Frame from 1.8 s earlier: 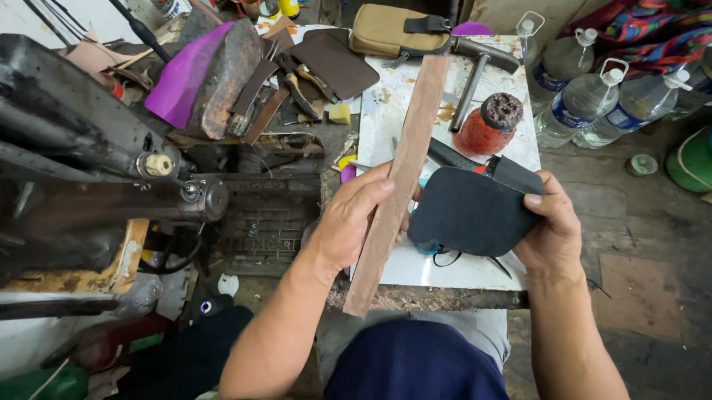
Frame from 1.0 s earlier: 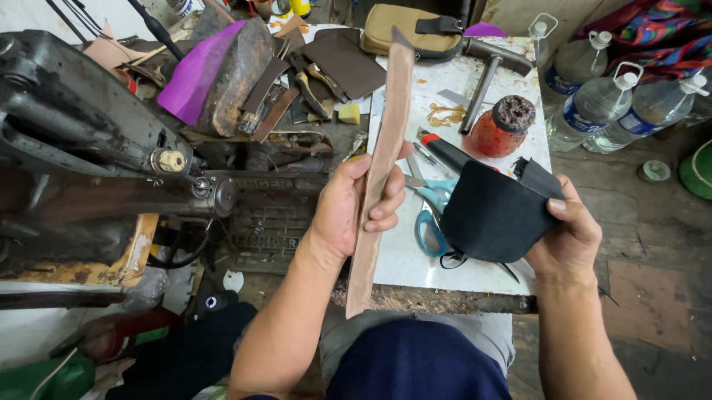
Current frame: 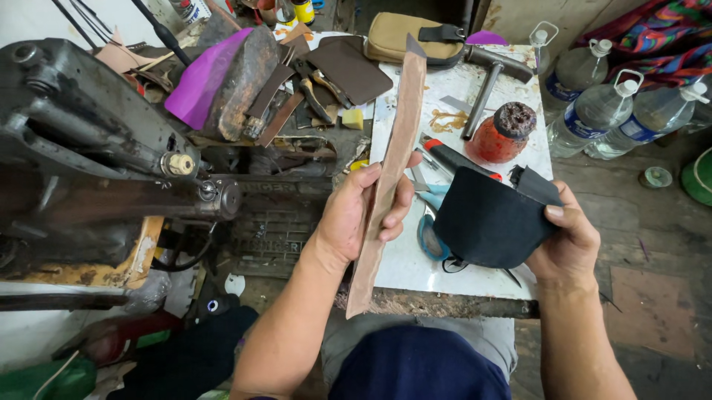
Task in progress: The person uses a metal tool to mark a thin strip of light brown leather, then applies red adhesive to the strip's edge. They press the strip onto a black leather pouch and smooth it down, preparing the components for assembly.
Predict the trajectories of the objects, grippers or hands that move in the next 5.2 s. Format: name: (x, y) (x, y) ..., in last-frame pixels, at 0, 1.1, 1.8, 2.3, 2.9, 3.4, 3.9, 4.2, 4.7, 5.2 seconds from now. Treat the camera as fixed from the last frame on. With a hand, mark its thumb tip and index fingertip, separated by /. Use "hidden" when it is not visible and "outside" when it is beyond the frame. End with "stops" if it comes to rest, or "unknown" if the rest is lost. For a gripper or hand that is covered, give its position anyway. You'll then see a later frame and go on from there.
light brown leather strip: (388, 178) (420, 205) (391, 179) (424, 192) (428, 192) (429, 196) (431, 202) (414, 217) (376, 251) (361, 261)
black leather pouch: (496, 218) (468, 212) stops
left hand: (380, 169)/(420, 159) (409, 217)/(419, 177) (392, 187)/(411, 166) (423, 167)/(419, 130) (425, 149)/(416, 124) (415, 152)/(432, 131) (430, 165)/(430, 143) (412, 204)/(418, 174) (365, 224)/(383, 219) (348, 227)/(363, 219)
right hand: (551, 214)/(547, 204) (511, 202)/(529, 172) (483, 211)/(479, 200) (427, 234)/(417, 204) (433, 240)/(418, 229) (430, 257)/(416, 238) (418, 256)/(429, 260) (411, 274)/(416, 274) (384, 295)/(392, 302) (442, 162)/(454, 163)

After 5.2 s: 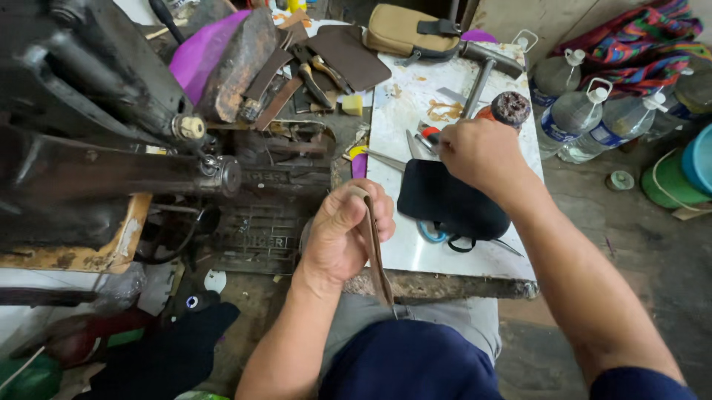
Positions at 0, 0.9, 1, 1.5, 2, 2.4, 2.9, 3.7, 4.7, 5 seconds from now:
light brown leather strip: (372, 236) (392, 244) (394, 245) (400, 248) (401, 247) (409, 247) (402, 247) (408, 250) (408, 238) (410, 241)
silver marking pen: (428, 147) (478, 255) (478, 267) (451, 256) (456, 255) (443, 246) (499, 237) (568, 256) (565, 188) (506, 191)
left hand: (360, 200)/(374, 195) (384, 201)/(391, 199) (388, 202)/(394, 202) (395, 199)/(404, 204) (396, 197)/(406, 200) (403, 200)/(415, 202) (398, 200)/(405, 212) (399, 208)/(412, 219) (397, 206)/(417, 220) (407, 222)/(425, 234)
right hand: (442, 148)/(454, 150) (481, 260)/(493, 259) (462, 273)/(479, 272) (439, 260)/(447, 259) (442, 261)/(452, 258) (437, 276)/(444, 263) (493, 282)/(512, 278) (574, 268)/(583, 268) (547, 200)/(561, 188) (475, 207)/(471, 185)

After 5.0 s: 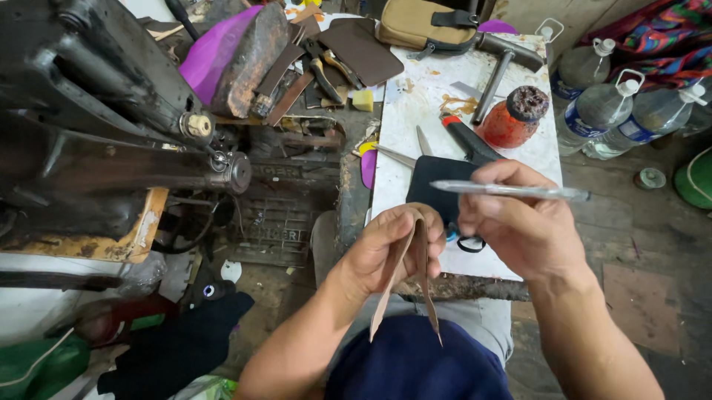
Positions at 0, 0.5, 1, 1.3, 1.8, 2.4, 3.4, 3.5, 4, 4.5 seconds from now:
light brown leather strip: (413, 239) (416, 233) (418, 233) (419, 234) (418, 236) (416, 237) (400, 229) (394, 221) (377, 181) (417, 180)
silver marking pen: (511, 190) (481, 155) (483, 159) (484, 161) (485, 165) (487, 168) (450, 107) (425, 88) (436, 116) (436, 116)
left hand: (410, 220)/(429, 232) (419, 208)/(433, 214) (419, 215)/(436, 216) (421, 218)/(436, 216) (420, 221)/(437, 220) (421, 227)/(438, 221) (393, 214)/(412, 213) (384, 204)/(403, 201) (352, 164)/(372, 160) (382, 181)/(397, 164)
right hand: (480, 207)/(476, 184) (451, 171)/(445, 179) (447, 174)/(443, 184) (447, 177)/(444, 186) (447, 181)/(445, 191) (449, 186)/(444, 196) (432, 109)/(452, 114) (421, 116)/(441, 119) (428, 231)/(416, 188) (478, 256)/(453, 237)

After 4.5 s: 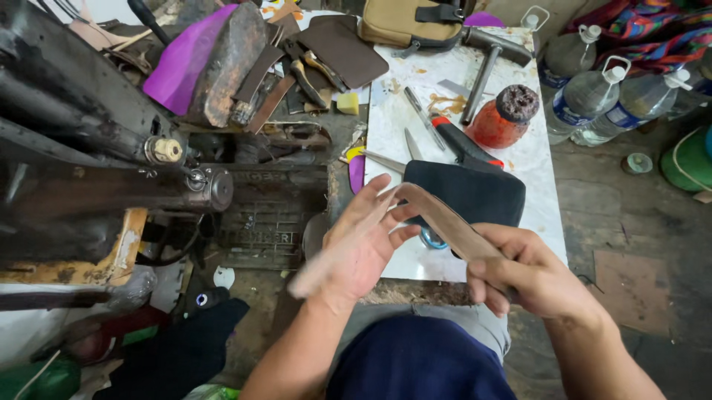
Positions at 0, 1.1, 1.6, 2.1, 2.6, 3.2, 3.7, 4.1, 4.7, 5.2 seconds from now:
light brown leather strip: (409, 193) (433, 222) (430, 232) (431, 226) (434, 241) (413, 235) (410, 237) (410, 243) (412, 239) (414, 237)
silver marking pen: (424, 118) (424, 118) (424, 118) (424, 118) (424, 118) (424, 118) (422, 115) (415, 122) (495, 199) (490, 204)
left hand: (373, 197)/(388, 177) (413, 226)/(417, 224) (418, 233)/(415, 225) (416, 225)/(413, 215) (416, 241)/(414, 234) (410, 242)/(404, 230) (408, 241)/(404, 233) (408, 247)/(405, 237) (415, 246)/(415, 237) (416, 242)/(415, 233)
right hand: (477, 271)/(450, 251) (511, 260)/(496, 236) (535, 238)/(517, 222) (521, 270)/(513, 246) (536, 270)/(529, 250) (504, 272)/(497, 249) (437, 136)/(448, 136) (423, 129)/(434, 125) (453, 222)/(456, 220) (449, 223)/(452, 219)

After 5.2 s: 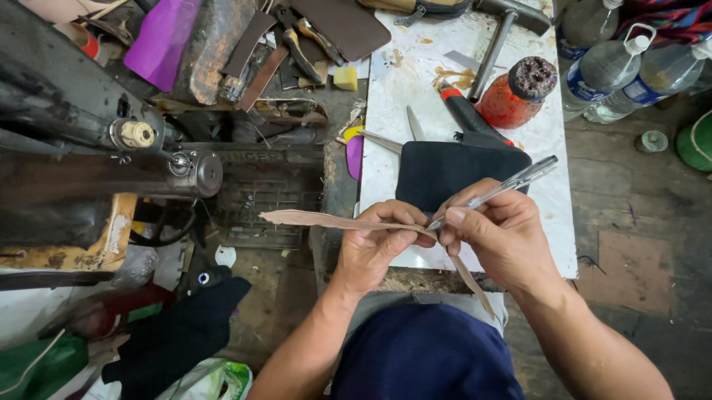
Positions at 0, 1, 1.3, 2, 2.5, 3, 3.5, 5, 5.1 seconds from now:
silver marking pen: (493, 192) (491, 195) (490, 195) (488, 193) (511, 191) (469, 328) (472, 294) (467, 274) (468, 274)
right hand: (447, 213)/(450, 209) (445, 215)/(448, 211) (444, 216)/(448, 213) (445, 212)/(447, 208) (472, 202)/(474, 201) (425, 303)/(435, 293) (430, 259)/(443, 253) (426, 248)/(436, 241) (429, 247)/(437, 238)

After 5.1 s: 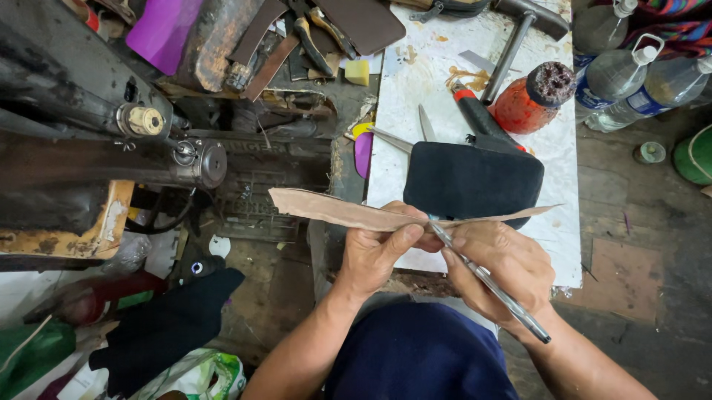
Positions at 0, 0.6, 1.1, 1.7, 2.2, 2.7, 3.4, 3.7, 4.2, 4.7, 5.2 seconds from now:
light brown leather strip: (412, 222) (412, 222) (412, 222) (417, 234) (434, 241) (415, 229) (408, 224) (409, 225) (410, 225) (409, 225) (412, 231)
silver marking pen: (488, 282) (491, 283) (490, 282) (517, 286) (522, 310) (502, 306) (488, 285) (489, 284) (489, 284) (489, 284) (503, 284)
left hand: (418, 230)/(424, 222) (420, 230)/(424, 222) (418, 231)/(425, 222) (419, 239)/(424, 233) (420, 245)/(422, 243) (419, 235)/(424, 226) (419, 232)/(423, 221) (420, 230)/(424, 222) (420, 232)/(424, 225) (420, 232)/(425, 225) (419, 239)/(425, 228)
right hand: (445, 251)/(455, 243) (447, 253)/(457, 245) (446, 253)/(457, 245) (474, 253)/(487, 249) (475, 277)/(492, 270) (454, 276)/(471, 268) (445, 256)/(454, 246) (446, 253)/(455, 247) (447, 256)/(457, 248) (445, 254)/(456, 246) (459, 254)/(469, 247)

